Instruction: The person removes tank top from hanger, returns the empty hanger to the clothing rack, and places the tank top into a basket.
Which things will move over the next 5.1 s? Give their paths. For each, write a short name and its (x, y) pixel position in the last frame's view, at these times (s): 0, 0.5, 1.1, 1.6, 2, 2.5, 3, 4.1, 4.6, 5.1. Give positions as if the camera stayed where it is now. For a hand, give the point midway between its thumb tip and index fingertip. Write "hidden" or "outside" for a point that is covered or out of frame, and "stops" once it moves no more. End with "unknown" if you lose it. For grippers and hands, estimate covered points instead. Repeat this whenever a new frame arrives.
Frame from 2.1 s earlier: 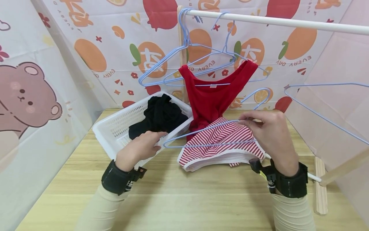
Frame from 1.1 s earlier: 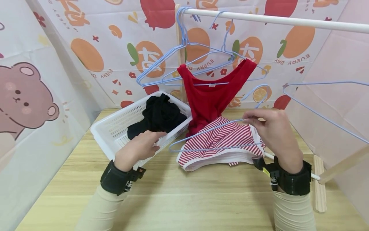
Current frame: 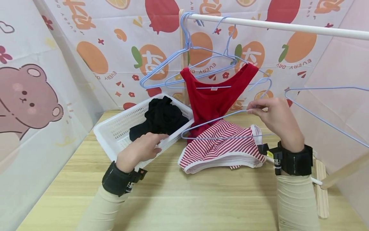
light blue wire hanger: (246, 122) (252, 111) (258, 99) (261, 92) (265, 85) (278, 77) (288, 70) (301, 80) (302, 87) (303, 89)
right hand: (239, 110) (245, 99) (251, 86) (253, 78) (256, 70) (267, 61) (279, 55) (291, 65) (292, 72) (295, 70)

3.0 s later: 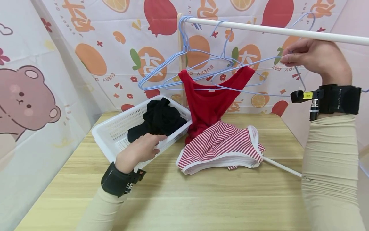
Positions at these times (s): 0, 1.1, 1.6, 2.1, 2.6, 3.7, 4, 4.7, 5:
light blue wire hanger: (283, 73) (295, 82) (296, 89) (296, 90) (296, 92) (293, 102) stops
right hand: (274, 57) (285, 68) (286, 75) (289, 73) (298, 75) (280, 108) (280, 109) (264, 111) (255, 121)

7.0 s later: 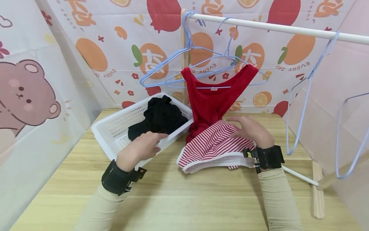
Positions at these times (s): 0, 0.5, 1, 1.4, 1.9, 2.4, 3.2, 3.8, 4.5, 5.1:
red and white striped tank top: (219, 146) (219, 146) (216, 147) (214, 150) (216, 150) (219, 148) (224, 143) (226, 140) (226, 138) (224, 136)
right hand: (219, 129) (219, 135) (216, 137) (216, 140) (220, 138) (225, 133) (231, 128) (231, 124) (230, 122) (228, 120)

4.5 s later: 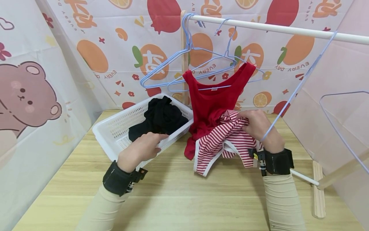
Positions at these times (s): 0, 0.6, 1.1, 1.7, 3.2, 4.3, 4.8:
red and white striped tank top: (226, 137) (224, 135) (223, 135) (222, 133) (199, 123) (186, 117) (178, 116)
right hand: (230, 122) (228, 120) (227, 120) (226, 118) (201, 101) (181, 92) (174, 90)

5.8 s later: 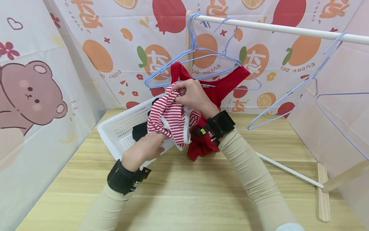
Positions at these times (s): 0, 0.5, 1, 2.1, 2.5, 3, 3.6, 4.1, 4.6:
red and white striped tank top: (172, 116) (168, 116) (162, 113) (158, 112) (156, 112) (153, 114) (152, 117) (151, 118) (150, 119)
right hand: (162, 93) (155, 92) (153, 87) (145, 89) (142, 90) (139, 92) (140, 98) (139, 101) (138, 105)

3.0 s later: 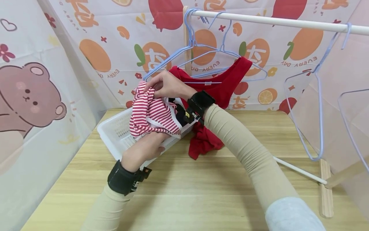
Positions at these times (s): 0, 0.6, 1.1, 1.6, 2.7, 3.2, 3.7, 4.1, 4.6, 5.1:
red and white striped tank top: (152, 113) (151, 116) (149, 118) (148, 119) (143, 131) stops
right hand: (137, 92) (138, 98) (137, 101) (136, 104) (133, 113) (136, 113) (143, 109) (154, 104) (166, 101) (183, 94)

